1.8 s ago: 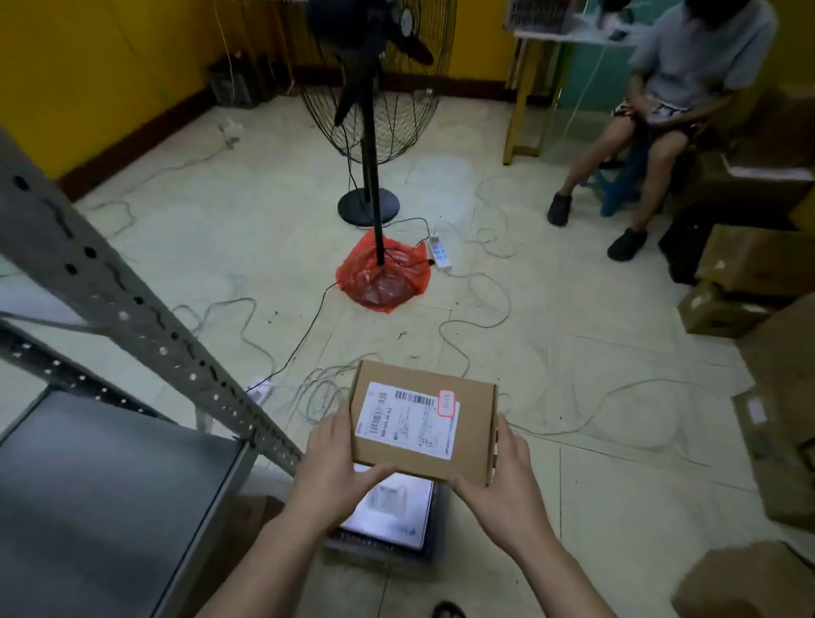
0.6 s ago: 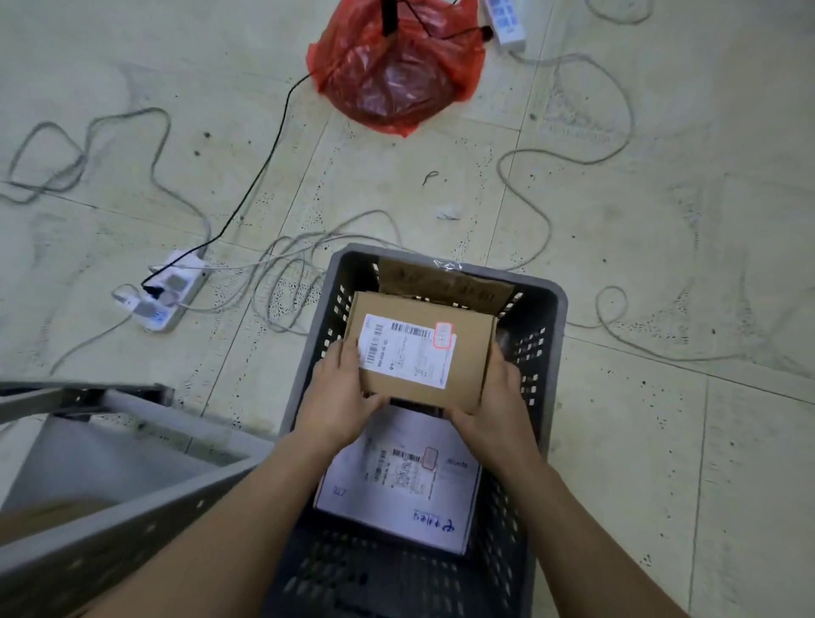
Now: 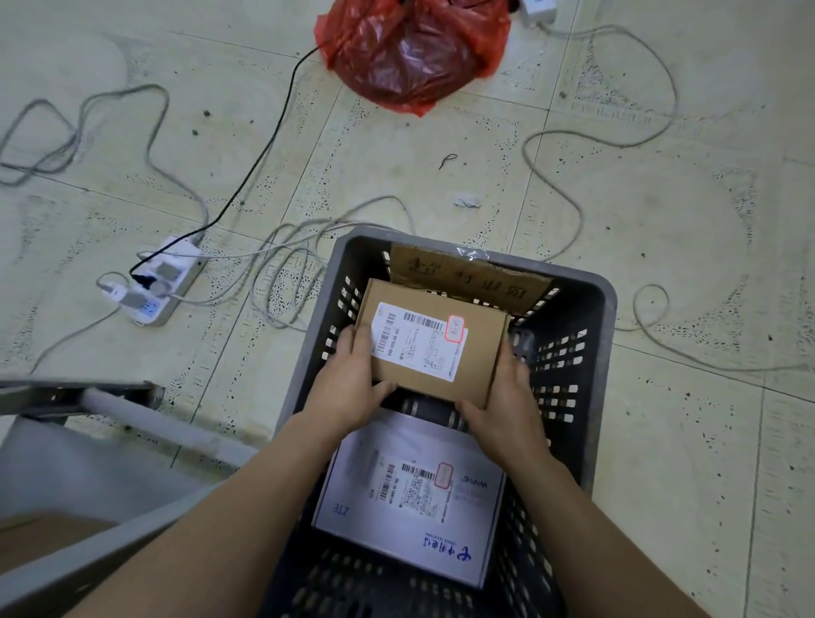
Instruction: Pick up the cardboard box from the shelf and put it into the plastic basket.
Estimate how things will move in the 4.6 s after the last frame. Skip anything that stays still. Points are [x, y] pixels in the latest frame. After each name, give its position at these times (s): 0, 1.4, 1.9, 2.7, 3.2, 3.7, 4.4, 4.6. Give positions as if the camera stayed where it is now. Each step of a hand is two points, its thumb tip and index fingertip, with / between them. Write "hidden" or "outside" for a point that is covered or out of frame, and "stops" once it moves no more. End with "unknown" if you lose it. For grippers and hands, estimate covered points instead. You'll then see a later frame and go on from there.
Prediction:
small flat brown cardboard box: [430, 344] [406, 340] [406, 340] [406, 340] [406, 340] [406, 340] hidden hidden

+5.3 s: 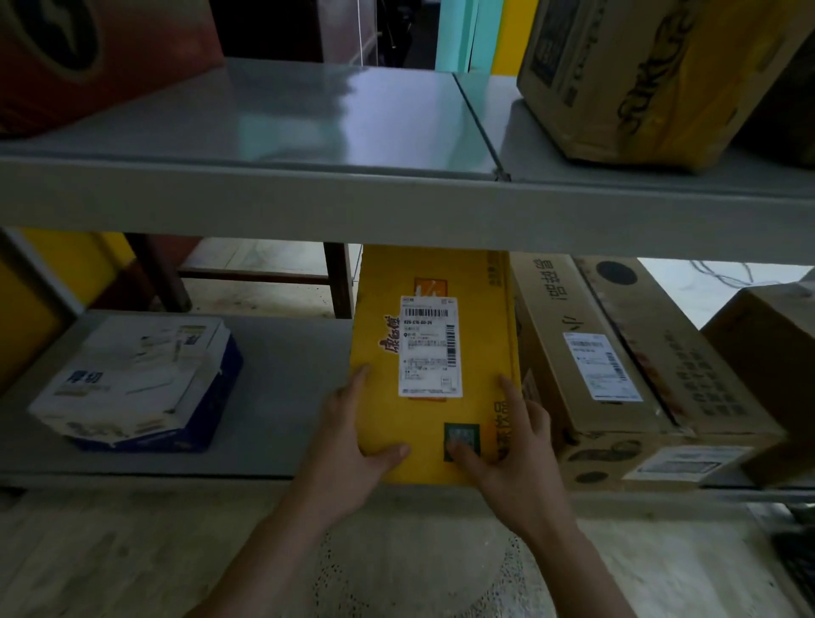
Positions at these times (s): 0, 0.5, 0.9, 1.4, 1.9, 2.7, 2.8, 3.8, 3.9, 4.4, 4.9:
long yellow carton: [432, 361] [430, 379] [426, 377] [426, 368] [422, 348] [408, 360] [407, 364] [392, 364] stops
long brown carton with black dot and red tape: [629, 364] [629, 364] [629, 364] [629, 364] [629, 364] [629, 364] [629, 364] [626, 376] [636, 374] [647, 366] [646, 366]
left hand: [410, 442]/[362, 358] [401, 494]/[353, 397] [400, 495]/[346, 396] [402, 478]/[346, 382] [406, 408]/[359, 341] [390, 389]/[360, 344] [391, 389]/[361, 344] [597, 398]/[563, 353] [616, 402]/[573, 351] [631, 416]/[571, 360] [635, 415]/[561, 353]
right hand: [451, 444]/[507, 370] [444, 508]/[505, 423] [437, 513]/[503, 425] [439, 491]/[504, 406] [439, 410]/[487, 348] [432, 387]/[463, 351] [433, 387]/[463, 352] [695, 384]/[717, 360] [707, 385]/[722, 357] [694, 404]/[699, 358] [694, 405]/[707, 358]

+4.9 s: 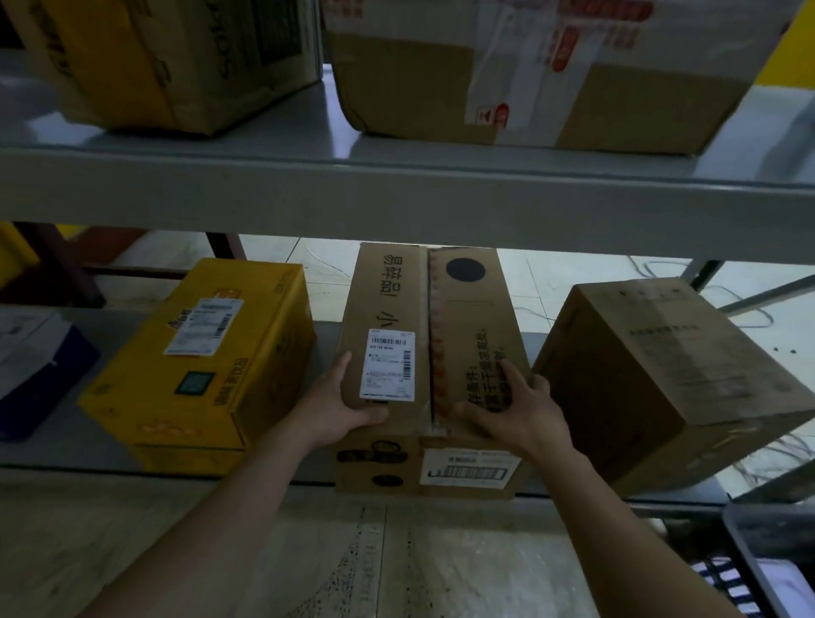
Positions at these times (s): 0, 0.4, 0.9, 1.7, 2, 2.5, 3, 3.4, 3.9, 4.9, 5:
long brown carton with black dot and red tape: [430, 363] [422, 356] [434, 383] [440, 410] [438, 401] [429, 356] [421, 356] [417, 361] stops
brown Midea kettle box: [666, 378] [666, 378] [666, 378] [666, 378] [666, 378] [666, 378] [666, 378] [666, 378] [666, 378] [606, 378] [601, 380]
left hand: [392, 413]/[348, 347] [372, 425]/[326, 343] [358, 497]/[296, 381] [359, 547]/[283, 416] [359, 530]/[292, 404] [373, 430]/[324, 340] [378, 395]/[340, 332] [373, 403]/[336, 341] [410, 360]/[386, 304] [709, 395]/[656, 346] [717, 396]/[661, 345]
right hand: [459, 404]/[504, 356] [452, 420]/[505, 358] [469, 509]/[542, 407] [483, 564]/[562, 446] [483, 548]/[561, 434] [465, 430]/[520, 361] [453, 396]/[495, 348] [447, 405]/[491, 354] [491, 376]/[528, 346] [742, 376]/[773, 344] [743, 378]/[765, 346]

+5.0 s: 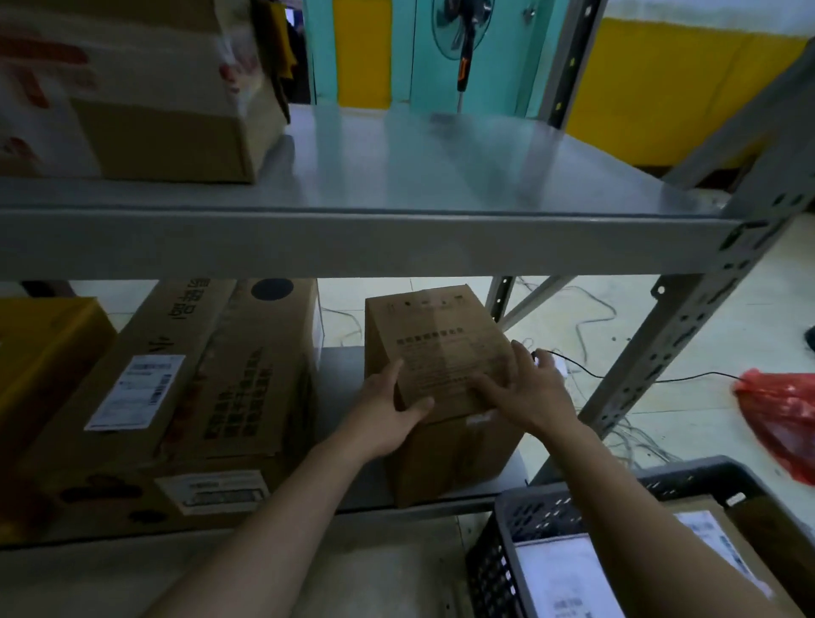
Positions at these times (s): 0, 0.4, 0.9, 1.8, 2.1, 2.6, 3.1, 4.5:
brown Midea kettle box: [443, 385] [443, 385] [438, 383] [404, 384] [409, 384] [428, 393] [429, 400] [412, 380]
left hand: [435, 395]/[406, 352] [436, 405]/[411, 357] [392, 403]/[393, 358] [441, 369]/[384, 354] [395, 368]/[373, 343] [367, 406]/[357, 365] [372, 419]/[357, 382] [408, 362]/[379, 349]
right hand: [470, 375]/[506, 343] [471, 386]/[505, 345] [475, 381]/[490, 353] [460, 390]/[461, 382] [461, 402]/[490, 402] [479, 411]/[507, 393] [480, 414]/[510, 412] [462, 377]/[487, 369]

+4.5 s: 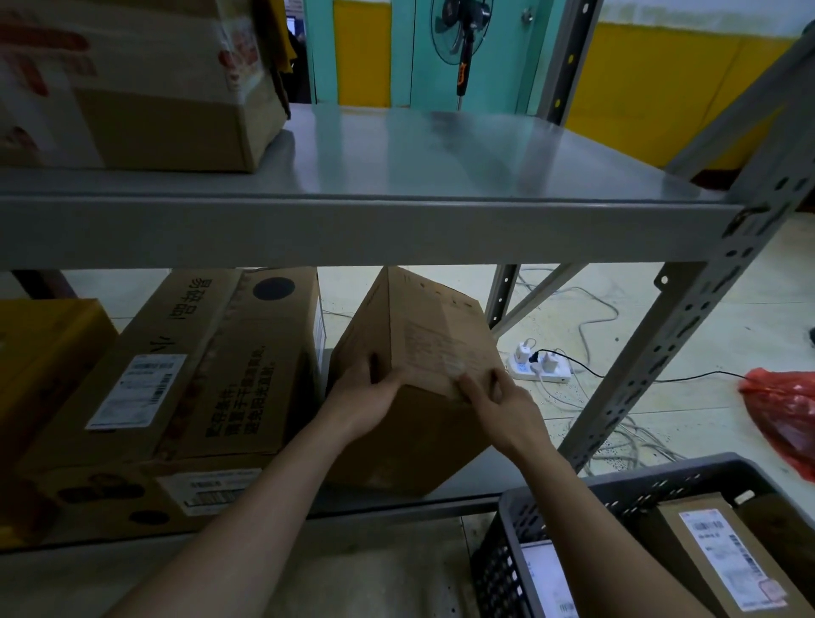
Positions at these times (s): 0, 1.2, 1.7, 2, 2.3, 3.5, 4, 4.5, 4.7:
brown Midea kettle box: [414, 378] [430, 376] [405, 372] [412, 375] [427, 380] [439, 387] [432, 389] stops
left hand: [409, 358]/[379, 345] [377, 379]/[378, 350] [448, 359]/[389, 333] [416, 359]/[374, 336] [395, 372]/[378, 361] [385, 398]/[351, 376] [352, 328]/[347, 358] [365, 357]/[341, 349] [372, 373]/[355, 333]
right hand: [464, 373]/[489, 366] [484, 355]/[484, 339] [457, 375]/[455, 372] [477, 394]/[495, 405] [485, 396]/[513, 395] [484, 430]/[514, 392] [490, 371]/[514, 355] [513, 354]/[514, 361] [516, 373]/[513, 344]

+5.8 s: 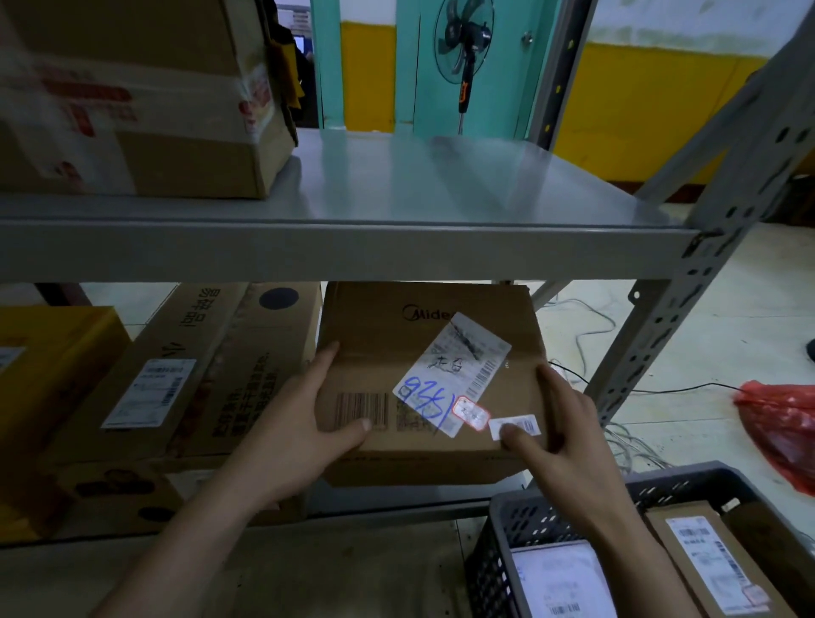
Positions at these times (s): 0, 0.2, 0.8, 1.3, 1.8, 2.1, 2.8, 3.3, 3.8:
brown Midea kettle box: [429, 380] [430, 396] [433, 405] [464, 420] [625, 572] outside outside outside outside
left hand: [370, 418]/[336, 331] [365, 445]/[331, 347] [369, 458]/[329, 355] [377, 459]/[356, 334] [538, 521]/[518, 380] [704, 559]/[678, 441] [714, 514]/[731, 445] [639, 546]/[681, 464] [591, 566]/[624, 494]
right hand: [508, 427]/[541, 360] [498, 460]/[535, 387] [505, 469]/[541, 391] [549, 480]/[602, 387] outside outside outside outside outside

